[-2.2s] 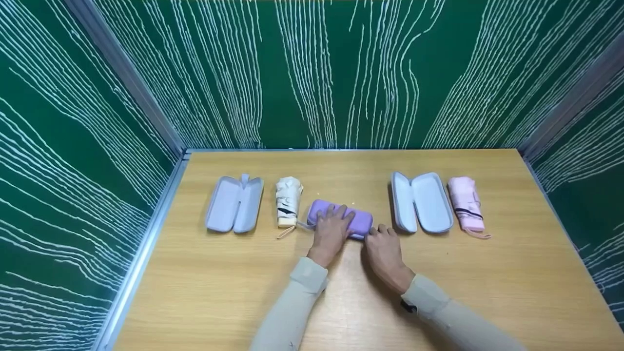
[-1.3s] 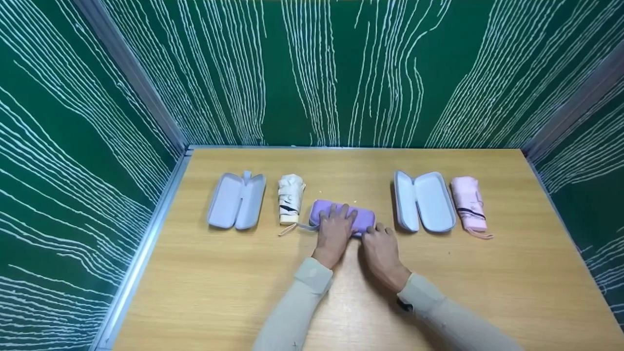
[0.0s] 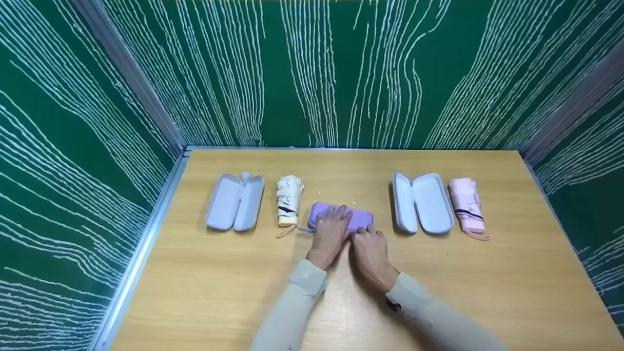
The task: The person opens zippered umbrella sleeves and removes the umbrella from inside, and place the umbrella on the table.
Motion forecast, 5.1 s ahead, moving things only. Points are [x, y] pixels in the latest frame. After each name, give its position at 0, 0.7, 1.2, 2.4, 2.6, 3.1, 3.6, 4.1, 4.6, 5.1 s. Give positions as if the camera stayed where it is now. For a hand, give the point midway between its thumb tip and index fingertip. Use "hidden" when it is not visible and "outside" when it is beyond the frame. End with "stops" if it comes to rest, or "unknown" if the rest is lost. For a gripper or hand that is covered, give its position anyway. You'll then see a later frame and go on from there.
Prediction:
left hand: [365, 219] [353, 218] stops
right hand: [371, 235] [373, 236] [369, 237] [363, 237] [363, 237] [360, 238] [355, 235] [350, 232] [350, 236] [363, 226]

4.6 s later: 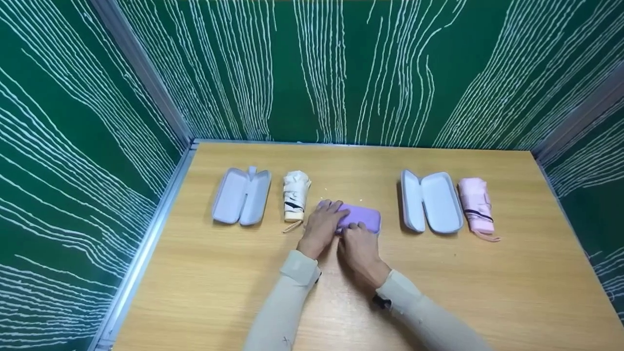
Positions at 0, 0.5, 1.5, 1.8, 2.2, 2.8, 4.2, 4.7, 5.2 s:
right hand: [357, 234] [370, 224] [370, 221] [368, 221] [367, 225] [366, 230] stops

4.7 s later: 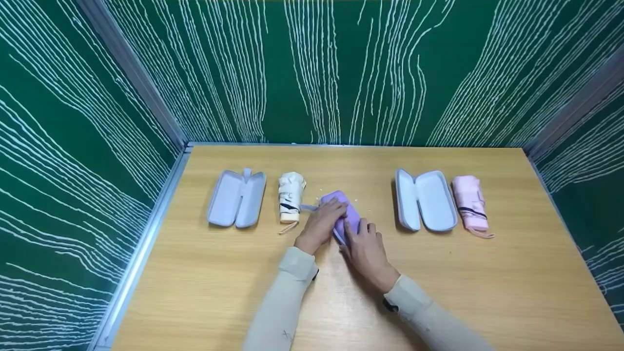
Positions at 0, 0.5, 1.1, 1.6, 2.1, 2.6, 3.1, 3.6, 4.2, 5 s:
left hand: [356, 215] [354, 213] [356, 212] [357, 212] [356, 211] [358, 212] [359, 213] [358, 215] [365, 221] [366, 223]
right hand: [355, 231] [357, 232] [357, 232] [353, 231] [351, 233] [349, 233] [349, 234] [353, 235] [372, 232] [375, 234]

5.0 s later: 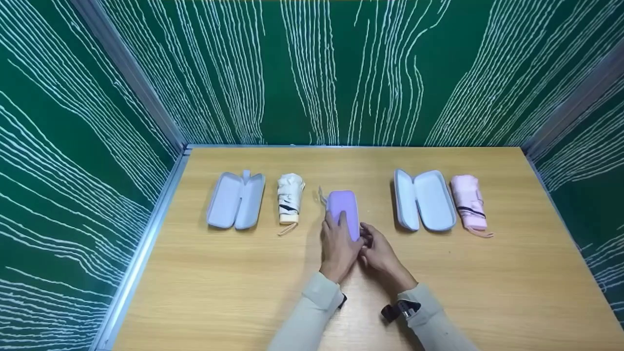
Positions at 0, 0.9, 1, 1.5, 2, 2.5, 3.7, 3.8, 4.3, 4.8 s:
purple zippered umbrella case: [343, 219] [340, 219] [340, 218] [339, 218] [339, 218] [338, 219] [334, 219] stops
left hand: [365, 223] [355, 216] [354, 216] [347, 213] [343, 214] [339, 215] [328, 220] [327, 220] [322, 222] [319, 223]

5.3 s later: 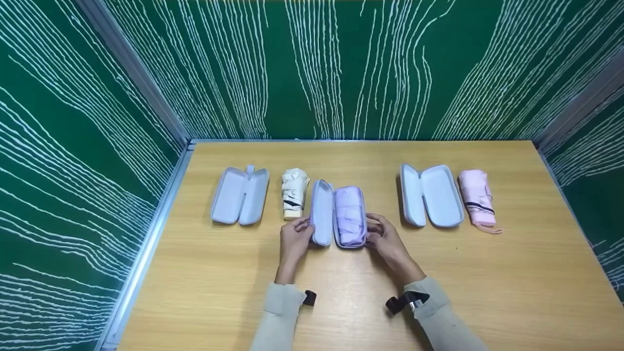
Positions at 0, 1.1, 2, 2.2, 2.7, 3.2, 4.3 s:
right hand: [379, 223] [363, 221] [359, 217] stops

